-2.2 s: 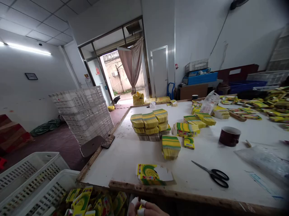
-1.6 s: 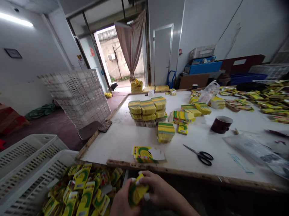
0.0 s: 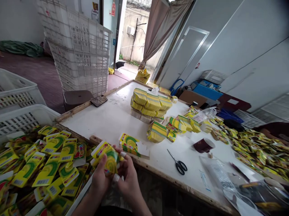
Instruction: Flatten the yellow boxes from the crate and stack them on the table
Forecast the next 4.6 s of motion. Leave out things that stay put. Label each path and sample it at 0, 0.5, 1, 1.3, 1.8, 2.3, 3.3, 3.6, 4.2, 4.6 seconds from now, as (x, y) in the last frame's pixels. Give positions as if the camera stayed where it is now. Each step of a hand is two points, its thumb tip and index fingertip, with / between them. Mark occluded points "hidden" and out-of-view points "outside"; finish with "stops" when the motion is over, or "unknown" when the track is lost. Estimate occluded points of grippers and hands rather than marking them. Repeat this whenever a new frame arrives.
yellow-green carton: (107, 158) (103, 165) (115, 163) (121, 167) (126, 173) (126, 177) (119, 164) (80, 147) hidden hidden
yellow-green carton: hidden hidden hidden hidden hidden hidden (132, 144) (132, 143) (107, 161) (119, 163)
left hand: (108, 153)/(114, 148) (101, 158)/(108, 156) (111, 163)/(114, 158) (106, 165)/(112, 149) (127, 186)/(128, 158) (126, 188)/(130, 166) (116, 171)/(113, 156) (87, 158)/(94, 157) (100, 157)/(115, 150) (110, 161)/(118, 153)
right hand: (114, 175)/(120, 153) (96, 199)/(107, 170) (118, 173)/(118, 166) (134, 168)/(127, 168) (135, 168)/(135, 155) (124, 183)/(129, 156) (124, 172)/(131, 150) (138, 151)/(139, 141) (114, 184)/(122, 160) (119, 176)/(125, 161)

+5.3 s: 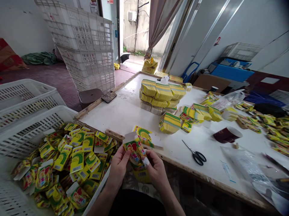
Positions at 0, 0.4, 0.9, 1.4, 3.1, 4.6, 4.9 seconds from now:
yellow-green carton: (135, 150) (138, 160) (141, 166) (133, 163) (60, 162) stops
yellow-green carton: hidden hidden hidden (143, 135) (132, 154) (140, 167) (137, 161)
left hand: (131, 149)/(131, 142) (139, 177)/(140, 153) (142, 175)/(142, 161) (132, 171)/(135, 152) (129, 154)/(128, 148) (140, 177)/(143, 160) (136, 168)/(136, 153)
right hand: (144, 156)/(141, 154) (139, 172)/(132, 167) (143, 160)/(138, 148) (140, 169)/(135, 150) (134, 161)/(134, 154) (140, 164)/(140, 148) (140, 164)/(137, 150)

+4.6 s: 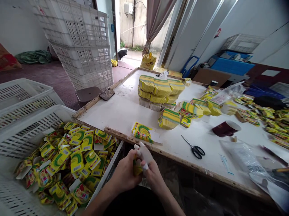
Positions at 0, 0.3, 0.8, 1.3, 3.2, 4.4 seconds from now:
yellow-green carton: (139, 162) (136, 157) (134, 154) (100, 144) (102, 134) (102, 134)
yellow-green carton: hidden hidden (143, 130) (143, 130) (130, 148) (135, 157)
left hand: (139, 172)/(141, 156) (135, 163)/(135, 149) (135, 162)/(131, 144) (96, 145)/(100, 138) (124, 148)/(126, 145) (135, 164)/(133, 145)
right hand: (138, 159)/(138, 144) (139, 160)/(136, 146) (140, 159)/(134, 154) (142, 143)/(146, 131) (132, 156)/(133, 150) (138, 157)/(137, 142)

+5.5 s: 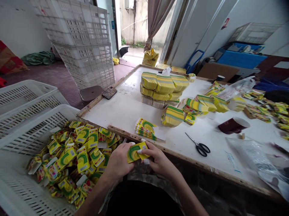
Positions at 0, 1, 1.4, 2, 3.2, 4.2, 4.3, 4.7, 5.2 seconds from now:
yellow-green carton: (137, 152) (50, 165) stops
yellow-green carton: (146, 127) (128, 140) (130, 146) (139, 154) (138, 152) hidden hidden hidden hidden
yellow-green carton: hidden hidden hidden hidden (146, 128) (120, 149) (121, 150) (132, 146) (139, 154)
left hand: (136, 159)/(135, 146) (112, 143)/(123, 137) (124, 145)/(129, 143) (142, 163)/(139, 144) (138, 161)/(137, 144) (114, 150)/(125, 141) (116, 147)/(124, 145) (127, 146)/(129, 146) (143, 164)/(140, 145)
right hand: (141, 160)/(137, 153) (136, 150)/(140, 134) (134, 154)/(134, 146) (145, 152)/(150, 139) (139, 160)/(138, 149) (122, 173)/(127, 150) (121, 173)/(126, 153) (140, 152)/(138, 149) (146, 151)/(155, 134)

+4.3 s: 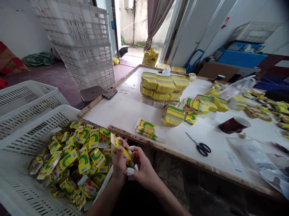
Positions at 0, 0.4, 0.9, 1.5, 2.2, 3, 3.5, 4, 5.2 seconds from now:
yellow-green carton: (122, 150) (132, 146) (140, 154) (141, 156) (135, 152) (65, 150) stops
yellow-green carton: hidden hidden hidden hidden (147, 128) (144, 127) (126, 151) (134, 147) (135, 152)
left hand: (117, 147)/(125, 145) (127, 147)/(130, 146) (144, 164)/(141, 145) (140, 163)/(138, 143) (137, 160)/(133, 143) (129, 146)/(129, 138) (120, 150)/(125, 140) unknown
right hand: (122, 173)/(127, 153) (141, 152)/(139, 149) (147, 151)/(155, 134) (145, 156)/(140, 142) (137, 158)/(142, 136) (152, 137)/(154, 127) (134, 161)/(137, 142) (135, 156)/(136, 145) (149, 150)/(143, 152)

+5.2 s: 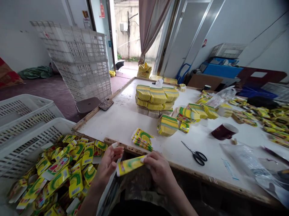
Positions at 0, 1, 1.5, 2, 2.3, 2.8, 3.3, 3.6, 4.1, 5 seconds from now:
yellow-green carton: hidden hidden (143, 137) (143, 137) (142, 137) (143, 136) (125, 159) (131, 157) (141, 168) (135, 166)
left hand: (119, 162)/(121, 145) (140, 174)/(140, 155) (136, 173)/(134, 157) (95, 155)/(103, 153) (118, 157)/(119, 153) (121, 157)/(125, 151) (117, 156)/(124, 155) (118, 159)/(124, 149) (142, 178)/(138, 155) (132, 175)/(134, 158)
right hand: (146, 161)/(140, 165) (137, 170)/(131, 155) (141, 171)/(135, 166) (151, 146)/(150, 137) (154, 148)/(150, 138) (148, 150)/(150, 136) (128, 172)/(130, 158) (145, 160)/(139, 160) (141, 163)/(139, 151) (145, 172)/(136, 165)

